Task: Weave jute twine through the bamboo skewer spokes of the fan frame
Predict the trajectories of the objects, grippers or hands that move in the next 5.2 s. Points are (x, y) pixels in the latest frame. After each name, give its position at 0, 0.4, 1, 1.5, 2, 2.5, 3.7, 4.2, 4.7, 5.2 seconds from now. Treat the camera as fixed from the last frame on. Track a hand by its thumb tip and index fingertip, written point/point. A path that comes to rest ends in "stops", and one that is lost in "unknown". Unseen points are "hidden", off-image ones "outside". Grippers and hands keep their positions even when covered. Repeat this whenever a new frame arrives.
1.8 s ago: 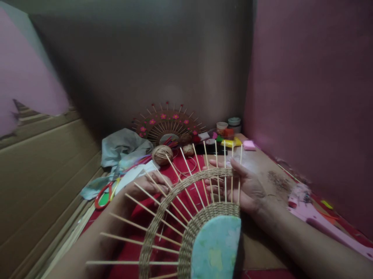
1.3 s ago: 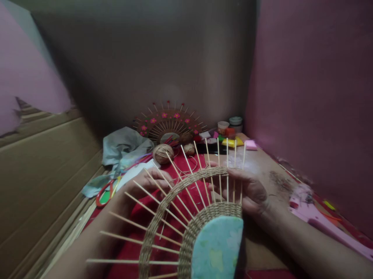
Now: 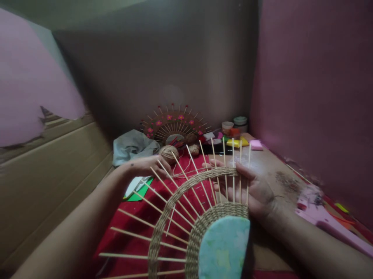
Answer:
woven bamboo skewer fan frame: (198, 225) (198, 226) (198, 226) (199, 225) (200, 220) (201, 220) (187, 209) (194, 207) (197, 207) (200, 208)
jute twine strand: (177, 174) (176, 171) (175, 164) (175, 184) (186, 173) (187, 175) (179, 166) (178, 168) (169, 172) (163, 166)
right hand: (231, 166)/(212, 161) (230, 165)/(211, 161) (232, 164)/(214, 160) (233, 164)/(215, 159) (236, 162)/(220, 154) (234, 163)/(218, 156) (221, 179)/(211, 168) (221, 183)/(213, 165) (221, 183)/(212, 166) (220, 185)/(216, 166)

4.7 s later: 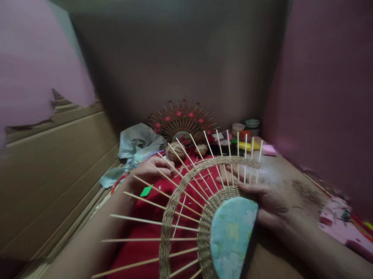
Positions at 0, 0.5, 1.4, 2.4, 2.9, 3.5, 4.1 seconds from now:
woven bamboo skewer fan frame: (209, 209) (210, 210) (211, 209) (212, 204) stops
jute twine strand: (180, 169) (173, 162) (177, 156) (175, 172) (176, 167) (175, 161) (172, 165)
left hand: (171, 174)/(173, 174) (158, 158)/(159, 158) (161, 156)/(160, 158) (164, 178)/(164, 174) (162, 170)/(166, 170) (163, 156)/(158, 160) (158, 158)/(155, 162)
right hand: (237, 186)/(225, 167) (235, 188)/(228, 167) (235, 186)/(228, 167) (239, 178)/(233, 162) stops

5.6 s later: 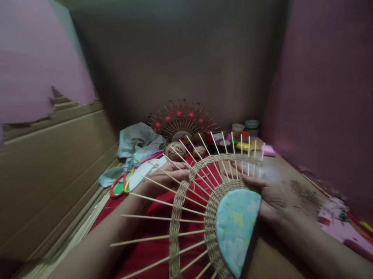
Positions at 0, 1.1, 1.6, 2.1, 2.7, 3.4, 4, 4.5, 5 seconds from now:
woven bamboo skewer fan frame: (213, 200) (210, 183) (212, 180) (214, 178) (214, 178) (215, 177) (217, 174) (219, 172) (219, 172)
jute twine strand: (190, 170) (184, 166) (181, 162) (176, 159) (175, 148) (173, 150) (173, 167) (183, 176) (182, 170)
left hand: (191, 174)/(193, 177) (183, 166)/(183, 166) (172, 164)/(174, 166) (160, 149)/(165, 158) (159, 151)/(157, 154) (159, 154)/(160, 154) (163, 163)/(163, 164) (183, 181)/(185, 179) (181, 165)/(187, 161)
right hand: (240, 177)/(233, 163) (234, 188)/(230, 178) (235, 183)/(232, 172) (236, 181)/(234, 172) (236, 184)/(234, 173) (236, 182)/(234, 170) (238, 181)/(235, 170) (242, 178)/(238, 167) (240, 177)/(237, 167)

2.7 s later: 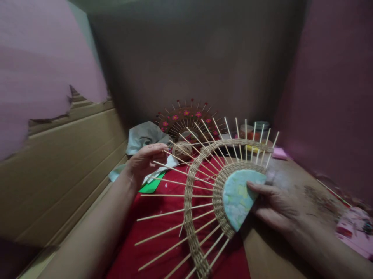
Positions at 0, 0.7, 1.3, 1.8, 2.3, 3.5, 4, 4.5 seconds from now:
woven bamboo skewer fan frame: (221, 178) (221, 177) (223, 175) (226, 172) (226, 173) (217, 176) (221, 174) (225, 169)
jute twine strand: (182, 146) (180, 148) (180, 165) (190, 174) (189, 169) (185, 159) (183, 162) (180, 159)
left hand: (167, 149)/(164, 151) (167, 152)/(168, 152) (170, 161)/(170, 162) (190, 180)/(192, 178) (188, 163)/(194, 160) (189, 158)/(193, 159) (185, 162)/(186, 165) (168, 157)/(172, 161)
right hand: (243, 185)/(242, 174) (244, 183)/(242, 171) (246, 182)/(243, 171) (250, 179)/(246, 168) (248, 179)/(245, 168) (244, 206)/(225, 196) (246, 195)/(236, 188) (246, 188)/(240, 182)

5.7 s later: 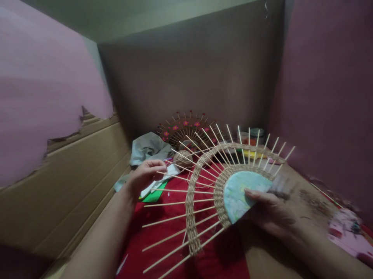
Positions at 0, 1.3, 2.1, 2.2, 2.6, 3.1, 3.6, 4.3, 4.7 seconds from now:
woven bamboo skewer fan frame: (226, 174) (231, 167) (233, 166) (233, 166) (234, 164) (231, 166) (232, 165) (231, 166) (235, 168)
jute twine strand: (179, 169) (183, 175) (182, 171) (182, 171) (180, 166) (188, 189) (189, 180) (192, 178) (193, 184)
left hand: (167, 170)/(164, 172) (170, 162)/(174, 175) (171, 171)/(172, 170) (172, 172)/(172, 172) (171, 167)/(175, 158) (191, 197)/(192, 199) (189, 185)/(195, 175) (197, 180)/(200, 175) (199, 184)/(201, 181)
right hand: (243, 190)/(239, 184) (247, 185)/(245, 178) (245, 185)/(244, 178) (246, 184)/(245, 177) (248, 182)/(246, 175) (248, 186)/(246, 178) (249, 184)/(245, 174) (250, 189)/(246, 181) (242, 195)/(242, 185)

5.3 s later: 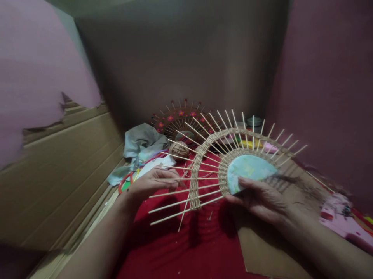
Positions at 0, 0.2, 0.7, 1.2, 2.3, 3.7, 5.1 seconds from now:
woven bamboo skewer fan frame: (234, 153) (233, 154) (236, 145) (241, 133) (235, 143) (233, 149) (239, 138)
jute twine strand: (185, 175) (182, 177) (178, 176) (181, 168) (178, 175) (183, 177) (178, 175)
left hand: (178, 185)/(179, 189) (173, 188)/(177, 192) (167, 180)/(174, 182) (172, 171)/(174, 179) (168, 183)/(169, 188) (174, 187)/(179, 192) (167, 175)/(173, 171)

